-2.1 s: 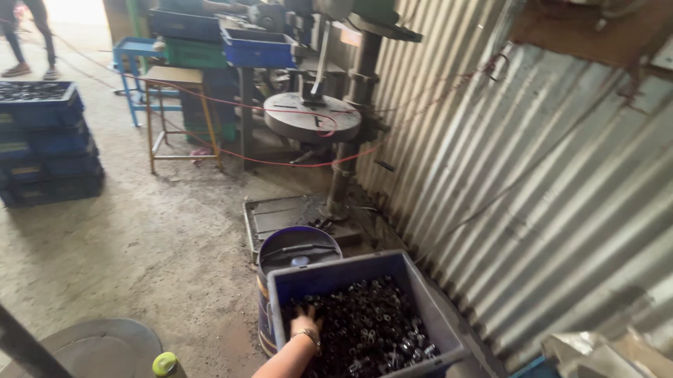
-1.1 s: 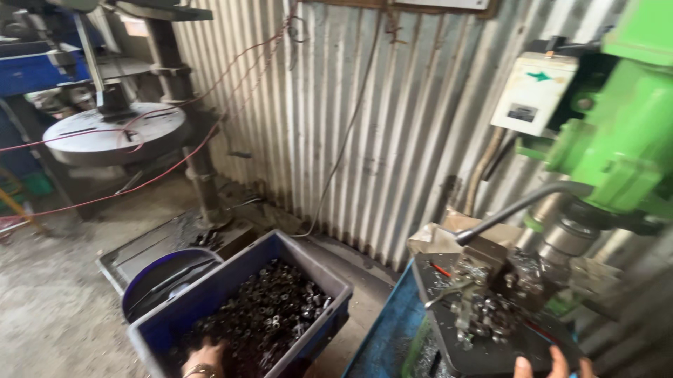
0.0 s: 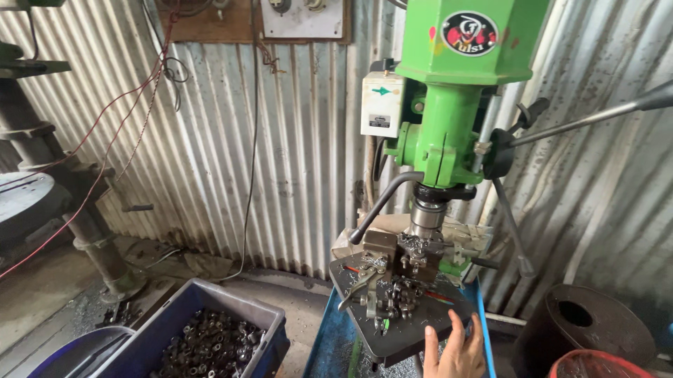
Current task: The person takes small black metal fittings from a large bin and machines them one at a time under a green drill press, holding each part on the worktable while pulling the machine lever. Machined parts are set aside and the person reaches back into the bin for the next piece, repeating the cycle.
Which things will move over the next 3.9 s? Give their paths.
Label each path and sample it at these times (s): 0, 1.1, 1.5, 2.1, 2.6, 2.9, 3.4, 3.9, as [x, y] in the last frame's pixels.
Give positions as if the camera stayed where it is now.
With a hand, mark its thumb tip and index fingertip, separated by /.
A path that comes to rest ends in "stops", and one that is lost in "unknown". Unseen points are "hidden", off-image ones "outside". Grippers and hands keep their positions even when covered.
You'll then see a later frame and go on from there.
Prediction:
left hand: [424, 323]/[452, 307] [427, 323]/[448, 310] [424, 324]/[444, 311] [429, 317]/[456, 304] [425, 323]/[453, 309] [421, 316]/[451, 304] [432, 300]/[458, 296] [267, 319]/[263, 289]
right hand: [432, 334]/[457, 317] [429, 330]/[447, 317] [430, 331]/[448, 317] [429, 332]/[453, 316] [430, 332]/[457, 316] [426, 331]/[451, 315] [423, 331]/[445, 318] [426, 323]/[446, 309]

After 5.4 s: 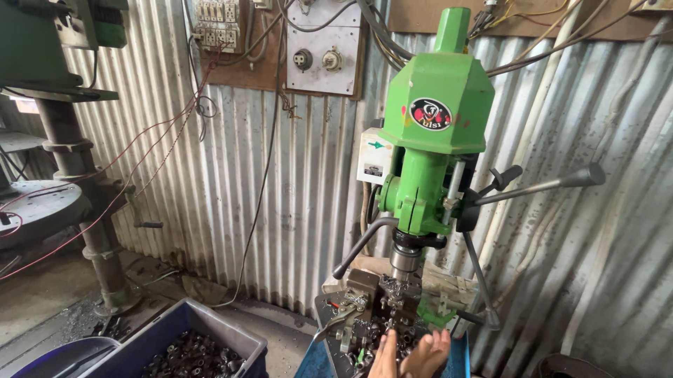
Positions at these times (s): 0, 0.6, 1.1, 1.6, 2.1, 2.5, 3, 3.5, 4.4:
handful of black metal fittings: [400, 349] [370, 342] stops
small black metal fitting: hidden hidden hidden hidden [401, 370] outside [431, 372] [397, 338] [426, 337]
left hand: [430, 342]/[427, 342] [366, 350]/[361, 347] outside/[339, 344] [374, 377]/[338, 325] [357, 366]/[328, 335] [347, 364]/[328, 336] [340, 358]/[325, 332] outside/[341, 328] [375, 376]/[342, 332]
right hand: [429, 323]/[436, 318] [445, 331]/[455, 322] [444, 353]/[456, 343] [452, 340]/[452, 329] [414, 371]/[417, 353] outside/[401, 369] [446, 369]/[436, 364] [402, 347]/[405, 331] [442, 335]/[436, 329]

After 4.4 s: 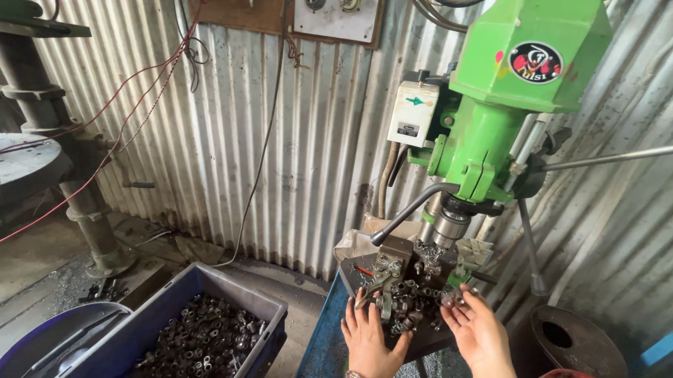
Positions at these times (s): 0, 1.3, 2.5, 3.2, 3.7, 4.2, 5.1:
drill press feed lever: [605, 159] [605, 159] [605, 159] [610, 161] [568, 229] [542, 242] [536, 242]
metal jig clamp lever: [376, 289] [378, 285] [411, 286] [406, 286] [406, 285] [400, 282] [405, 284]
small black metal fitting: [451, 299] [433, 283] hidden hidden hidden hidden hidden
left hand: [408, 338]/[372, 296] [404, 332]/[365, 289] [402, 241]/[394, 235] [389, 236]/[379, 240] [389, 236]/[374, 248] [372, 247]/[366, 249] [387, 276]/[367, 240]
right hand: [468, 297]/[462, 292] [436, 298]/[446, 279] [567, 314]/[576, 302] outside [611, 275]/[619, 280] [550, 281]/[570, 298] [535, 279]/[556, 297]

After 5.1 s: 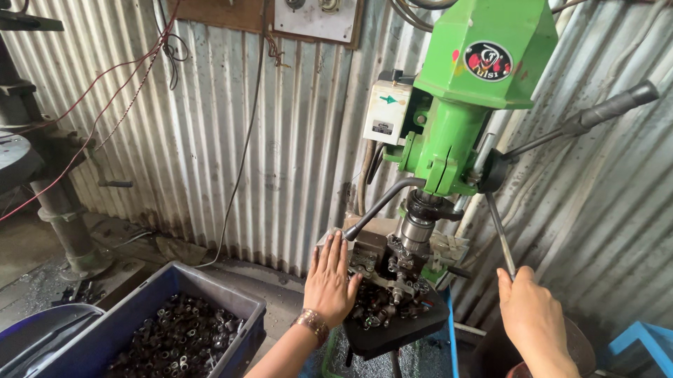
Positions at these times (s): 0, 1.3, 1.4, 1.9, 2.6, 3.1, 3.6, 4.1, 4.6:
metal jig clamp lever: [377, 279] [375, 277] [375, 277] [374, 277] [373, 276] [373, 277] [374, 278] [369, 274] [354, 270]
left hand: [360, 271]/[341, 236] [360, 296]/[341, 258] [360, 297]/[341, 258] unknown
right hand: [500, 272]/[519, 289] [498, 267]/[516, 283] [498, 267]/[515, 283] [497, 266]/[514, 282] [495, 265]/[513, 278] [494, 264]/[511, 277] [492, 263]/[509, 275] [487, 256]/[503, 263] [508, 273]/[525, 291]

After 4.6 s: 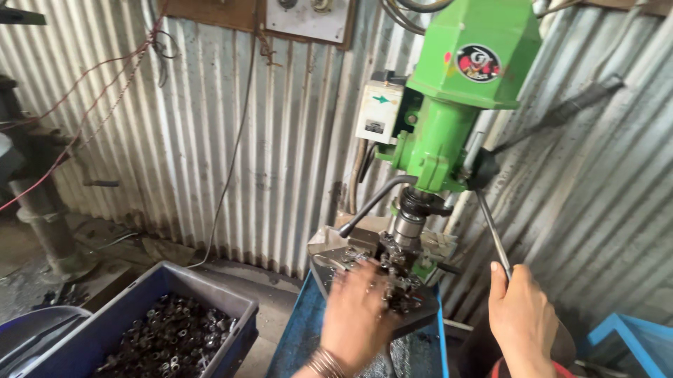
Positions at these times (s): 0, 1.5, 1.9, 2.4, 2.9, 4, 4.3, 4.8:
drill press feed lever: [494, 236] [524, 222] [523, 220] [522, 220] [519, 219] [497, 235] [492, 230] [491, 232]
metal jig clamp lever: [348, 266] [344, 277] [344, 277] [344, 277] [344, 277] [366, 273] stops
left hand: [390, 320]/[381, 288] [497, 349]/[494, 337] [399, 319]/[396, 300] [399, 284]/[393, 273] [402, 281]/[385, 273] [357, 282]/[336, 242] [359, 285]/[334, 245] [354, 290]/[333, 250]
right hand: [495, 266]/[511, 283] [550, 251]/[550, 240] [551, 249]/[550, 243] [549, 250]/[548, 243] [546, 249]/[545, 241] [503, 274]/[521, 284] [493, 273]/[515, 283] [491, 273]/[512, 284]

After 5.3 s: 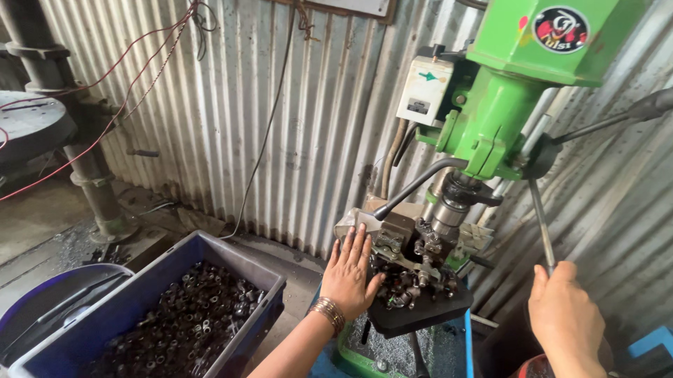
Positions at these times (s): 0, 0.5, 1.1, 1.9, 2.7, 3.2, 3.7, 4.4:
right hand: [537, 269]/[559, 281] [536, 269]/[558, 280] [533, 267]/[554, 280] [533, 266]/[553, 275] [530, 265]/[551, 276] [529, 265]/[550, 273] stops

